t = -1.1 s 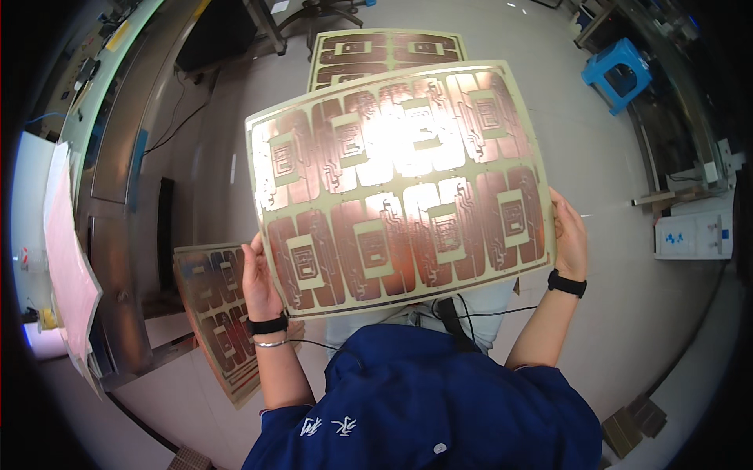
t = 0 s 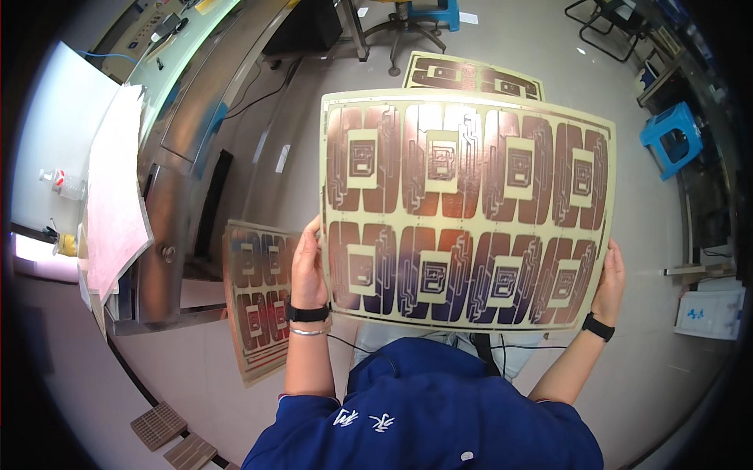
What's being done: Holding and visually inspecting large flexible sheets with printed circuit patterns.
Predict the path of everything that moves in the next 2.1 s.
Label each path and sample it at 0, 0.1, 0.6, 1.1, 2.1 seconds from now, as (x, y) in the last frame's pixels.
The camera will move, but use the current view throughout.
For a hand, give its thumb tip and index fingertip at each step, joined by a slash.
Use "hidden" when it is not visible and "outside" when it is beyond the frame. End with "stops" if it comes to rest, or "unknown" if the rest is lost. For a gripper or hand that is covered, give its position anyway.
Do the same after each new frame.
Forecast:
pale green sheet with copper circuit patterns: (466, 217) (465, 218) (469, 269) (481, 240) (514, 241)
left hand: (307, 232)/(328, 217) (305, 233)/(321, 216) (320, 240)/(311, 221) (327, 237)/(348, 218) (343, 246)/(349, 228)
right hand: (613, 251)/(605, 237) (613, 249)/(608, 234) (637, 239)/(629, 215) (624, 245)/(603, 222) (630, 261)/(630, 237)

